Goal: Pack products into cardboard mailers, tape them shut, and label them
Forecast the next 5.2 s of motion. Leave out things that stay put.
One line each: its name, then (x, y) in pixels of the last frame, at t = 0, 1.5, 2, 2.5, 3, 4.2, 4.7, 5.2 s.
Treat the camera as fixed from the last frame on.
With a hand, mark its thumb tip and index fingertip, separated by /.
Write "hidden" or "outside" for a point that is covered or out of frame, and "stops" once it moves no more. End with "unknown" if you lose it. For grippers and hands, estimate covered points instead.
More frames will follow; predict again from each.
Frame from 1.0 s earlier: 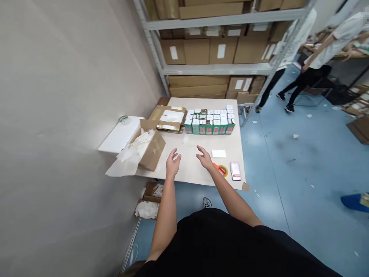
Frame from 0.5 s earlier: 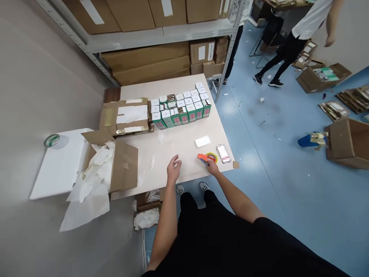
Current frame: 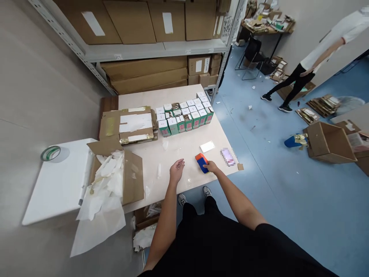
orange and blue tape dispenser: (202, 162) (187, 146) (111, 172) (66, 192) (62, 199) (59, 193) stops
left hand: (184, 163)/(184, 160) (155, 161)/(144, 146) (15, 243)/outside outside outside (181, 129)/(181, 126) (209, 114)/(205, 110) (209, 120)/(211, 116)
right hand: (203, 166)/(205, 166) (193, 153)/(190, 151) (115, 182)/(117, 176) (65, 205)/(63, 202) (64, 201)/(50, 194) (203, 122)/(204, 116) (211, 115)/(212, 109) (212, 118)/(211, 110)

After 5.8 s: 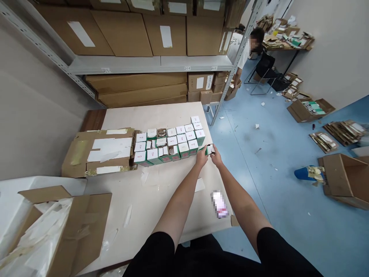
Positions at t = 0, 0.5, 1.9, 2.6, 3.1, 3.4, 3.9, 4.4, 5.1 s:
small green and white product box: (210, 150) (195, 154) (144, 205) (142, 208) (142, 209) (143, 208) (141, 207) (138, 215) (134, 225)
pale blue tumbler: hidden hidden hidden hidden (137, 213) (137, 213) (137, 209) (105, 231) outside
left hand: (208, 155)/(207, 144) (193, 158)/(193, 149) (143, 212)/(141, 198) (136, 210)/(126, 201) (141, 217)/(140, 198) (141, 216)/(140, 198) (140, 216)/(141, 199) (139, 219)/(138, 201) (85, 251)/(39, 221)
right hand: (211, 155)/(212, 144) (198, 159)/(197, 149) (150, 216)/(145, 202) (147, 215)/(144, 204) (146, 207)/(149, 200) (151, 205)/(154, 196) (138, 210)/(145, 200) (115, 218)/(123, 204) (38, 271)/(51, 222)

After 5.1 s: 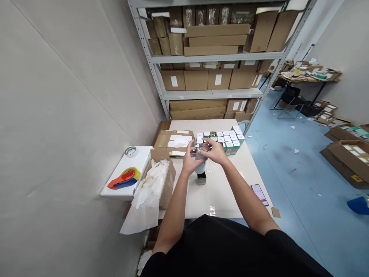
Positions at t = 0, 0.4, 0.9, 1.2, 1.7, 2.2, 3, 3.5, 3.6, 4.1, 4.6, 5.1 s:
pale blue tumbler: (201, 159) (202, 157) (204, 155) (204, 155) (201, 154) (199, 154) (198, 157) (203, 163) (203, 164) (200, 164) (194, 165) (194, 167)
left hand: (205, 157)/(191, 140) (204, 151)/(188, 137) (207, 150)/(188, 136) (207, 151)/(191, 136) (202, 148)/(188, 136) (200, 150)/(183, 137) (201, 151)/(186, 139) (204, 158)/(199, 148) (204, 161)/(200, 151) (201, 164)/(197, 155) (194, 166)/(190, 157) (195, 168)/(190, 158)
right hand: (200, 151)/(201, 138) (204, 164)/(206, 146) (205, 165)/(208, 145) (203, 166)/(210, 144) (201, 166)/(208, 144) (197, 167)/(210, 145) (198, 169)/(209, 147) (202, 173)/(209, 153) (204, 175)/(209, 156) (206, 177)/(208, 170) (201, 179)/(204, 170) (204, 174)/(204, 175)

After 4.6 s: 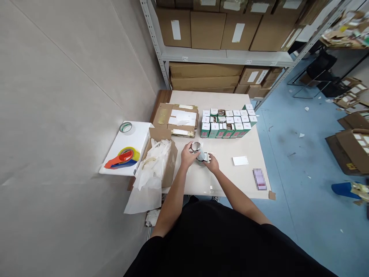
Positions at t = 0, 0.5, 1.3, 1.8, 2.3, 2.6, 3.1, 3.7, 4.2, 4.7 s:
small green and white product box: (203, 160) (203, 160) (204, 160) (204, 160) (202, 159) (203, 159) (200, 151) stops
pale blue tumbler: (198, 151) (199, 152) (203, 159) (203, 159) (202, 158) hidden hidden hidden hidden hidden
left hand: (199, 152)/(194, 141) (200, 154)/(194, 143) (203, 163)/(203, 153) (203, 163)/(203, 155) (195, 155)/(194, 152) (201, 159)/(199, 155) (197, 150)/(197, 145) (196, 151)/(191, 146) (198, 159)/(191, 153) (159, 167)/(153, 160)
right hand: (204, 162)/(207, 154) (207, 159)/(207, 159) (209, 159)/(208, 163) (208, 160)/(207, 164) (206, 161)/(207, 157) (206, 161)/(206, 159) (202, 151)/(203, 149) (204, 153)/(207, 149) (211, 159)/(210, 151) (175, 162)/(173, 154)

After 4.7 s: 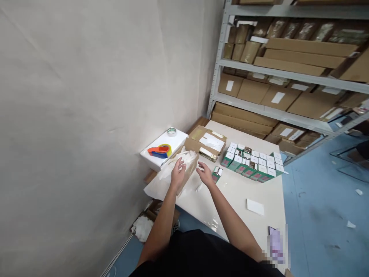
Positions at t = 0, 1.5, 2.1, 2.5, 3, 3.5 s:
orange and blue tape dispenser: (160, 151) (203, 157) (245, 209) (251, 219) (258, 232) (260, 236)
left hand: (184, 165)/(182, 158) (168, 152)/(167, 146) (223, 173)/(220, 166) (236, 180)/(233, 173) (246, 181)/(245, 173) (233, 167)/(232, 161)
right hand: (196, 169)/(197, 162) (199, 161)/(200, 158) (241, 213)/(241, 209) unknown

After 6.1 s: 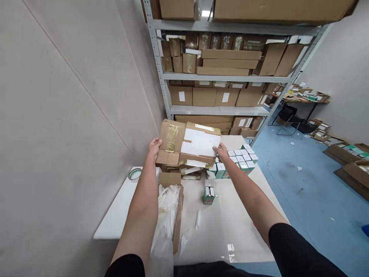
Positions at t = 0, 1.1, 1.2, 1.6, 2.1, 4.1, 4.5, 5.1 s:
brown cardboard mailer with white labels: (189, 145) (232, 209) (234, 215) (233, 215) (231, 204) (234, 223) (233, 223) (234, 230)
left hand: (163, 139)/(160, 140) (234, 209)/(235, 200) (236, 212)/(238, 204) (234, 211)/(235, 204) (214, 218)/(206, 207) (222, 233)/(214, 218) (217, 222)/(215, 212) (223, 226)/(218, 215)
right hand: (214, 146)/(217, 144) (260, 220)/(258, 205) (260, 222)/(258, 203) (255, 214)/(255, 196) (265, 201)/(263, 188) (268, 219)/(259, 215) (266, 228)/(260, 222) (256, 222)/(259, 220)

